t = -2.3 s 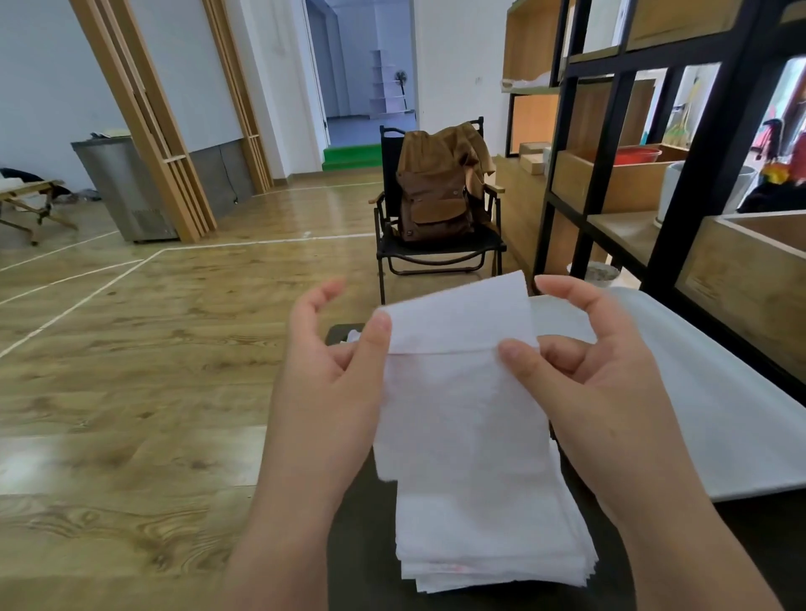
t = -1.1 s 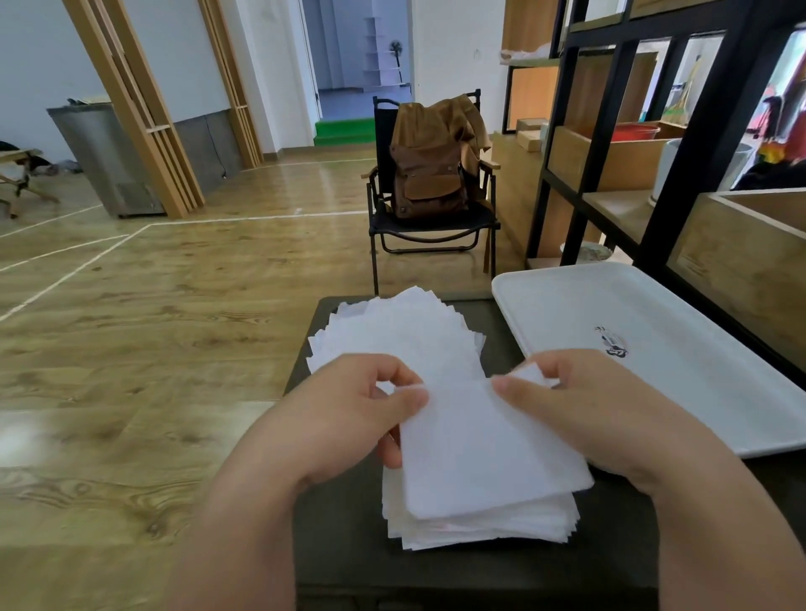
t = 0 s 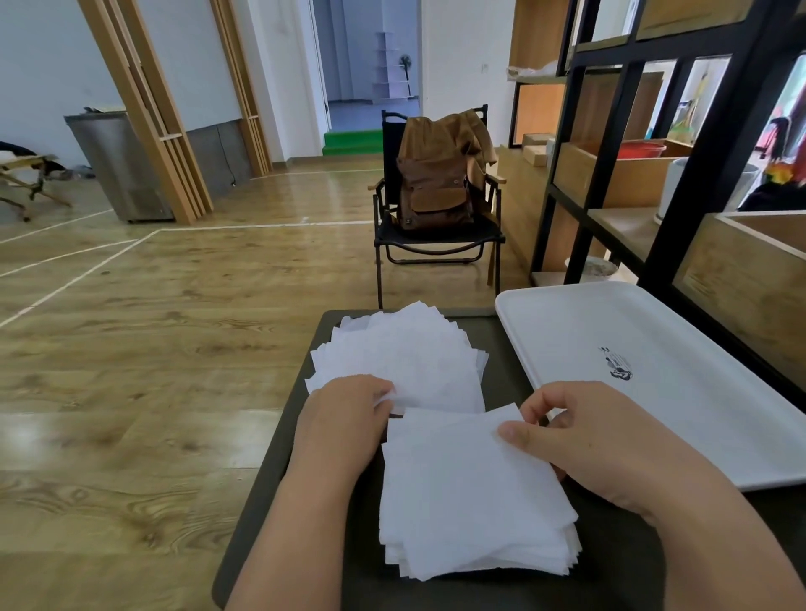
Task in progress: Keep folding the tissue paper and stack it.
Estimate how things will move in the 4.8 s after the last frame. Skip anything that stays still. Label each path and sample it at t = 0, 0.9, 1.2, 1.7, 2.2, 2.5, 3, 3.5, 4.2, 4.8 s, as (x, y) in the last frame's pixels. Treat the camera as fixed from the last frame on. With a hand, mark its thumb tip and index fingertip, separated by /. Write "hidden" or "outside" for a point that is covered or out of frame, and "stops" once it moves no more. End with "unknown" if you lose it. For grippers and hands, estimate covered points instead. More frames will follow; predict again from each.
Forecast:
tissue with pink print: hidden (393, 363) (386, 366) (389, 371) (378, 379) (376, 379) (371, 370) (325, 343) (382, 398) (432, 403)
left hand: (376, 400)/(386, 395) (346, 359)/(354, 370) (319, 378)/(341, 344) (364, 389)/(374, 355) (348, 394)/(365, 367) (383, 381)/(367, 376) (351, 327)/(362, 344) (274, 293)/(300, 322) (352, 310)/(364, 273) (398, 326)/(400, 328)
right hand: (496, 418)/(519, 430) (512, 376)/(526, 394) (511, 376)/(524, 394) (512, 377)/(523, 396) (513, 374)/(523, 395) (511, 374)/(521, 395) (511, 372)/(522, 394) (508, 367)/(513, 377) (446, 383)/(448, 385) (479, 349)/(479, 355)

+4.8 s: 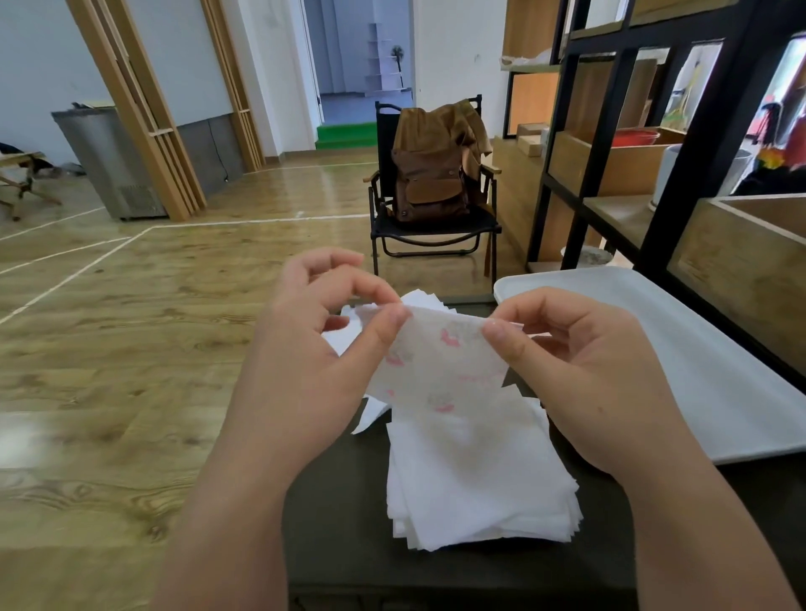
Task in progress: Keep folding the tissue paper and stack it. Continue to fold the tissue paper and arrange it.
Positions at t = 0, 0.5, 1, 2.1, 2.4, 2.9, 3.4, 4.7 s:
tissue with pink print: (443, 360) (476, 452) (478, 450) (478, 450) (478, 450) (478, 450) (478, 450) hidden
tissue with faint pink print: hidden hidden (404, 346) (414, 327) (443, 342) (462, 363) (447, 348) (477, 447)
left hand: (402, 304)/(404, 306) (420, 396)/(418, 391) (377, 398)/(386, 344) (368, 333)/(411, 295) (388, 338)/(421, 304) (388, 277)/(438, 336) (401, 317)/(413, 280) (447, 382)/(438, 364)
right hand: (482, 325)/(481, 330) (489, 375)/(505, 398) (501, 358)/(521, 364) (511, 308)/(479, 298) (495, 330)/(462, 325) (489, 320)/(468, 298) (496, 322)/(477, 288) (492, 410)/(500, 370)

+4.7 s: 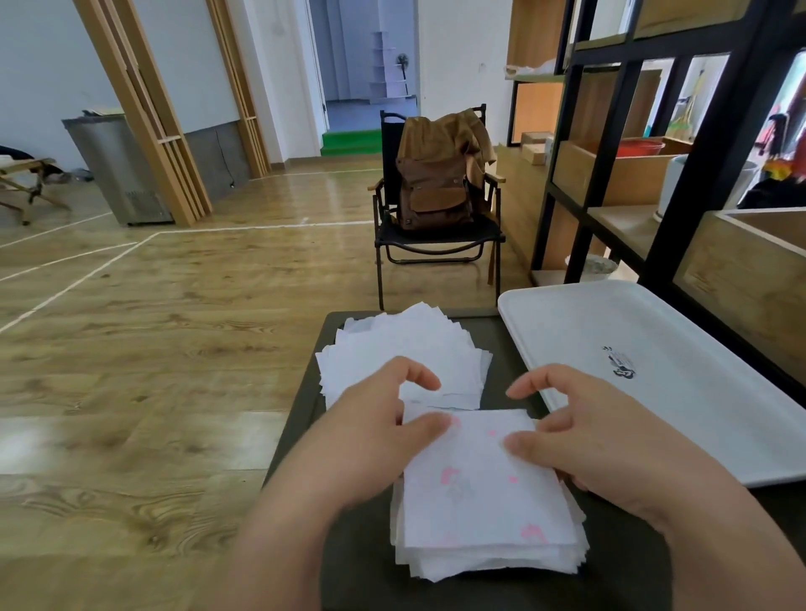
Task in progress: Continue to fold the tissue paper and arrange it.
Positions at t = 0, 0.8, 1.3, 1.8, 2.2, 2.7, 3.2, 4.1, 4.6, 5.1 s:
plain white tissue: hidden (397, 362) (397, 365) (409, 342) (442, 370) (445, 383) (456, 393) (506, 367) (457, 365) (468, 368)
plain white tissue: hidden hidden hidden hidden (385, 424) (355, 461) (360, 477) (367, 502) stops
left hand: (451, 404)/(442, 384) (384, 398)/(374, 361) (364, 368)/(362, 397) (376, 326)/(389, 331) (394, 325)/(417, 326) (367, 284)/(418, 326) (391, 329)/(423, 370) (402, 308)/(400, 281) (422, 317)/(424, 317) (420, 342)/(424, 320)
right hand: (497, 432)/(504, 391) (497, 397)/(524, 373) (501, 386)/(525, 369) (470, 386)/(477, 345) (465, 375)/(463, 311) (474, 358)/(463, 355) (515, 329)/(490, 335) (559, 315)/(535, 312) (542, 302)/(541, 272) (501, 351)/(517, 285)

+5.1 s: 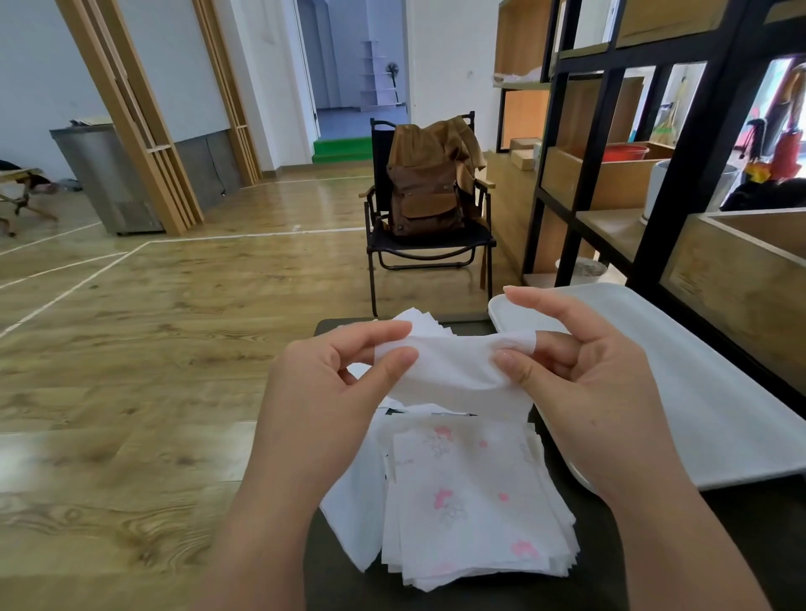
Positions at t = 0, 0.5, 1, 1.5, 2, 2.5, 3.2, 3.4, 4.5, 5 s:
plain white tissue: (456, 373) (467, 381) (464, 384) (515, 441) (499, 471) (488, 516) (464, 563) stops
plain white tissue: (356, 501) (356, 501) (356, 501) (356, 501) (356, 501) (356, 501) (317, 464) (309, 419) (343, 456) (403, 482)
left hand: (409, 349)/(412, 326) (412, 354)/(409, 347) (414, 348)/(417, 342) (426, 356)/(420, 310) (410, 412)/(406, 396) (403, 440)/(388, 397) (295, 434)/(303, 423) (281, 370)/(294, 379) (321, 417)/(316, 398) (371, 430)/(381, 412)
right hand: (489, 356)/(503, 290) (497, 359)/(499, 301) (493, 357)/(498, 306) (506, 364)/(485, 385) (509, 418)/(499, 450) (524, 455)/(573, 500) (507, 430)/(537, 431) (468, 412)/(489, 356) (388, 402)/(382, 387) (434, 458)/(432, 406)

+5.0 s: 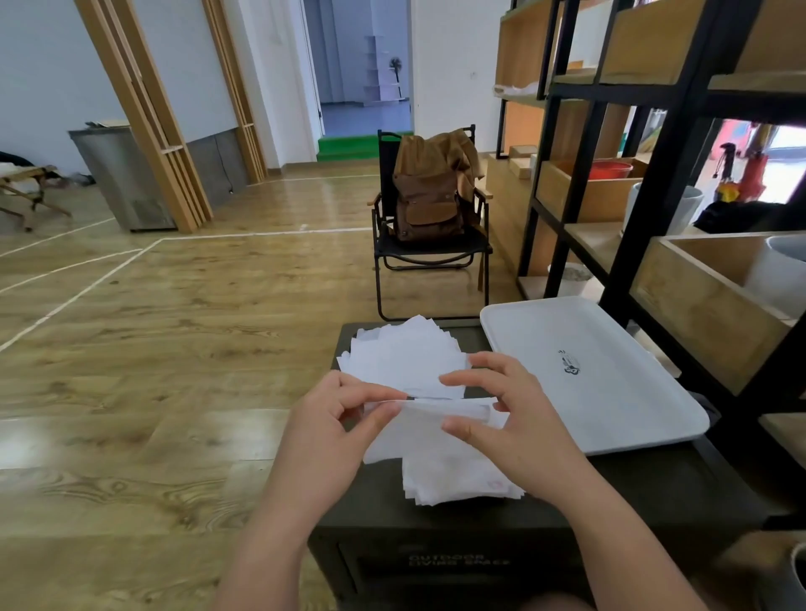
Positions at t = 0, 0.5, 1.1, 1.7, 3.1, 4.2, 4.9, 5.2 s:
plain white tissue: (422, 426) (464, 449) (459, 462) stops
plain white tissue: hidden hidden hidden (410, 359) (417, 359) (430, 349) (430, 388) (446, 397)
left hand: (400, 402)/(407, 391) (421, 397)/(417, 365) (422, 422)/(410, 391) (424, 419)/(419, 405) (410, 383)/(417, 366) (400, 326)/(403, 336) (399, 358)/(407, 341) (413, 368)/(413, 369)
right hand: (437, 420)/(437, 388) (479, 389)/(483, 375) (471, 412)/(485, 396) (469, 409)/(490, 404) (522, 383)/(534, 366) (490, 365)/(496, 350) (453, 368)/(454, 346) (473, 373)/(478, 374)

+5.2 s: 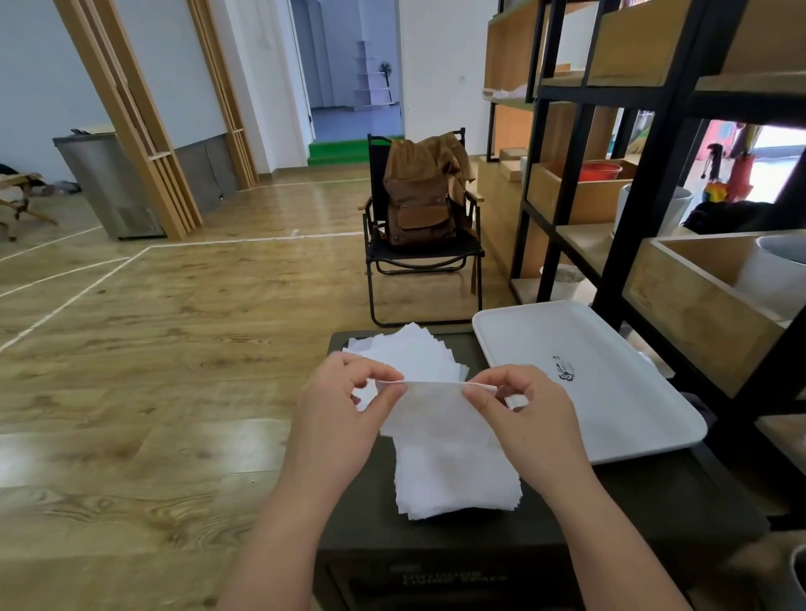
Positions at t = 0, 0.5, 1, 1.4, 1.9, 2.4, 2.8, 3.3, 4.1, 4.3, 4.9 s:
plain white tissue: (438, 411) (452, 438) (455, 471) (457, 479) (457, 479) (457, 479) (457, 479) (457, 479) (457, 479) (457, 479) hidden
plain white tissue: hidden hidden (404, 366) (411, 364) (417, 359) (417, 380) (421, 406) (422, 400) (455, 406) (449, 416) (456, 439)
left hand: (402, 382)/(403, 382) (410, 398)/(415, 407) (410, 416)/(393, 413) (403, 392)/(410, 367) (392, 343)/(397, 359) (383, 330)/(391, 318) (390, 370)/(398, 340) (380, 362)/(389, 304) (412, 380)/(423, 375) (410, 380)/(425, 375) (403, 395)/(419, 412)
right hand: (465, 385)/(470, 386) (484, 390)/(482, 403) (477, 414)/(497, 423) (503, 396)/(513, 403) (503, 389)/(507, 396) (456, 355)/(465, 327) (466, 376)/(478, 359) (464, 371)/(449, 353) (505, 352)/(492, 332) (477, 370)/(458, 378) (488, 395)/(482, 418)

